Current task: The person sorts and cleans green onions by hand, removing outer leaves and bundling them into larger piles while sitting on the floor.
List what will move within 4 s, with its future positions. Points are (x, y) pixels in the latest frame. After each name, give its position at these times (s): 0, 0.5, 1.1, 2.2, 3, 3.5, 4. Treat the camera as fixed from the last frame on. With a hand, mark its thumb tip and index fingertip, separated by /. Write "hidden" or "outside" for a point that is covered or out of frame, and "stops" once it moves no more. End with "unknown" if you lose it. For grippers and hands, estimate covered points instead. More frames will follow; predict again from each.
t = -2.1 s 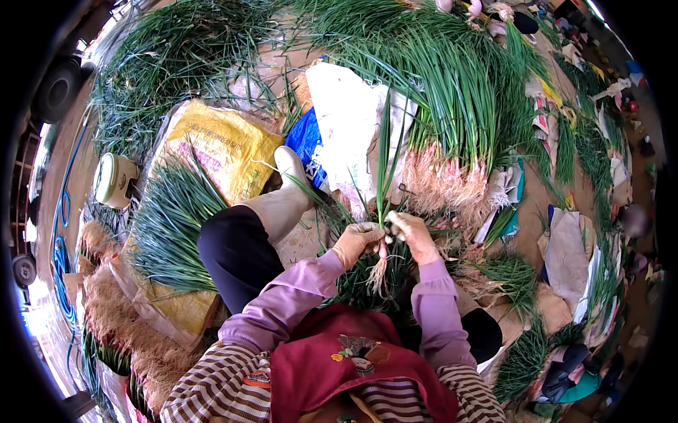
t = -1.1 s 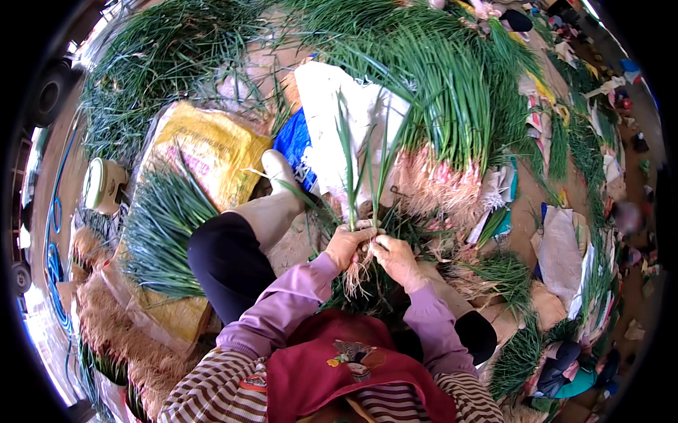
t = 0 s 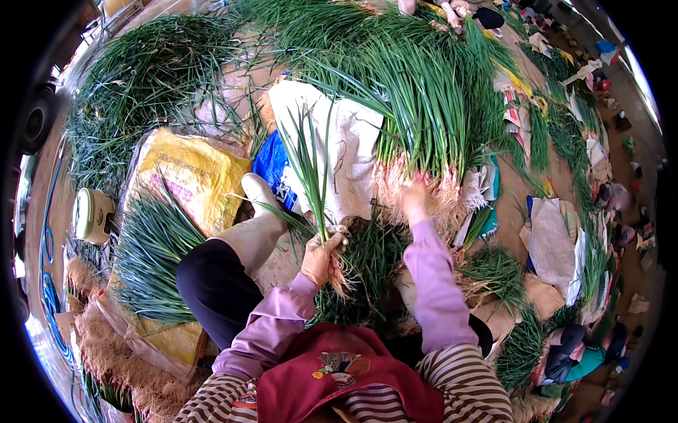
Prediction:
bunch of green onions: (319, 215) (326, 213) (337, 221) (327, 222) (327, 217) (331, 222) (316, 218)
single green onion: hidden hidden (363, 199) (345, 203) hidden hidden hidden
single green onion: hidden hidden hidden hidden hidden (352, 204) (333, 198)
left hand: (338, 235)/(342, 232) (350, 236)/(349, 229) (362, 247)/(359, 254) (356, 243)/(354, 247) (350, 235)/(352, 233) (358, 242)/(356, 247) (345, 234)/(346, 241)
right hand: (401, 193)/(402, 196) (418, 185)/(426, 195) (368, 225)/(365, 231) (368, 234)/(361, 240) (425, 181)/(428, 181) (367, 239)/(361, 243) (367, 251)/(367, 250)

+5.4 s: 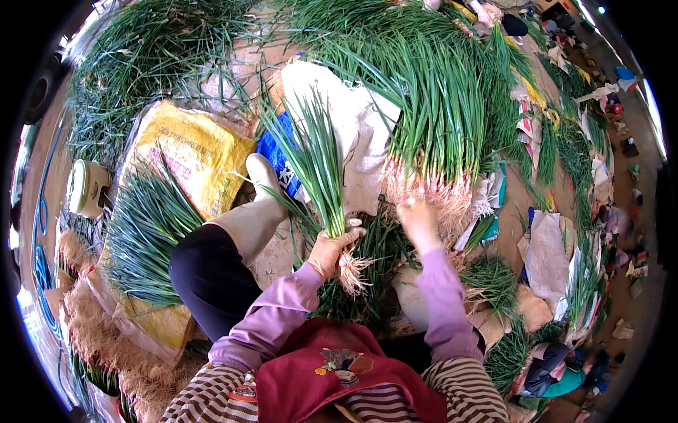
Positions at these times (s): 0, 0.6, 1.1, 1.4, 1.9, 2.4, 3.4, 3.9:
bunch of green onions: (329, 207) (333, 217) (338, 213) (338, 211) (349, 218) (343, 213) (322, 213) (316, 220)
large pile of green onions: (436, 132) (436, 132) (436, 132) (436, 132) (436, 132) (442, 133) (417, 131) (418, 128)
left hand: (357, 234)/(358, 224) (359, 241)/(356, 242) (360, 235)/(360, 229) (363, 237)/(361, 222) (365, 248)/(366, 250) (363, 248)/(364, 244) (348, 245)/(349, 232) (342, 255)/(338, 244)
right hand: (402, 208)/(405, 210) (363, 230)/(365, 236) (414, 196)/(420, 196) (390, 223)/(395, 225) (369, 235)/(366, 244) (450, 196)/(475, 190) (424, 225)/(424, 209) (420, 182)/(427, 182)

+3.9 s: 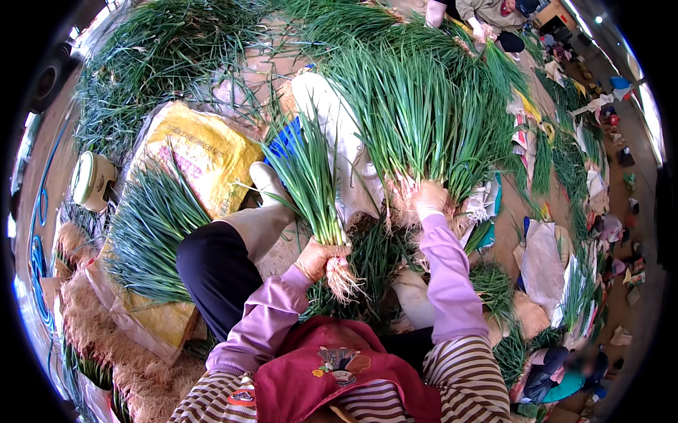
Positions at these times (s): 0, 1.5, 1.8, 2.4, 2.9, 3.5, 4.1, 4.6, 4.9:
bunch of green onions: (324, 217) (348, 227) (350, 234) (343, 240) (336, 236) (314, 223) (330, 234) (324, 223) (325, 223)
single green onion: hidden hidden hidden (380, 222) (392, 213) hidden hidden hidden hidden
left hand: (349, 249)/(344, 240) (367, 254)/(366, 249) (366, 266)/(362, 261) (363, 272)/(357, 269) (357, 263)/(356, 256) (337, 245)/(340, 239) (349, 259)/(351, 256) (350, 245)/(347, 242) (351, 241)/(350, 239)
right hand: (418, 186)/(424, 187) (381, 245)/(378, 239) (367, 244)/(367, 242) (365, 243)/(364, 244) (383, 232)/(382, 227) (379, 218)/(385, 219) (346, 227)/(348, 233) (387, 196)/(394, 198) (364, 239)/(372, 239)

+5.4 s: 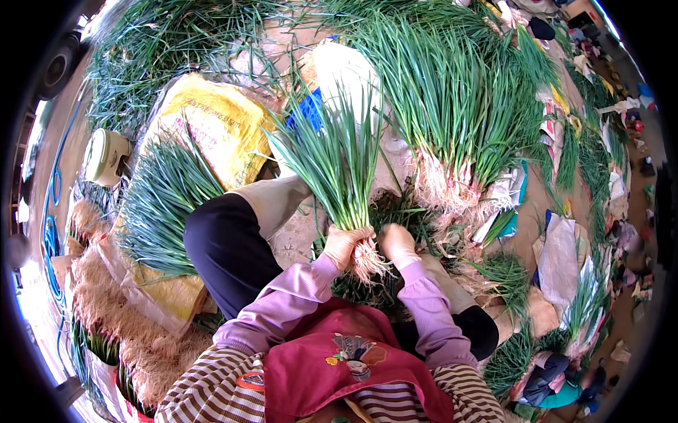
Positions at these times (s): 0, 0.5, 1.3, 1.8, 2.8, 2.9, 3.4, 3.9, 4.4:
bunch of green onions: (347, 204) (346, 198) (358, 207) (356, 200) (360, 197) (361, 199) (352, 194) (349, 193) (352, 200)
single green onion: hidden (400, 154) (380, 188) hidden hidden hidden hidden hidden hidden
single green onion: hidden hidden hidden hidden hidden hidden hidden (398, 144) (381, 174)
left hand: (370, 229)/(369, 228) (368, 224)/(371, 215) (374, 234)/(377, 236) (376, 230)/(377, 221) (378, 227)/(381, 223) (377, 227)/(378, 228) (370, 223)/(374, 217) (371, 220)/(378, 219) (369, 227)/(375, 231)
right hand: (383, 235)/(385, 237) (402, 195)/(403, 199) (388, 203)/(383, 209) (423, 185)/(429, 188) (388, 197)/(391, 203) (382, 209)/(385, 214) (422, 159)/(428, 158) (403, 193)/(409, 194) (383, 198)/(382, 202)

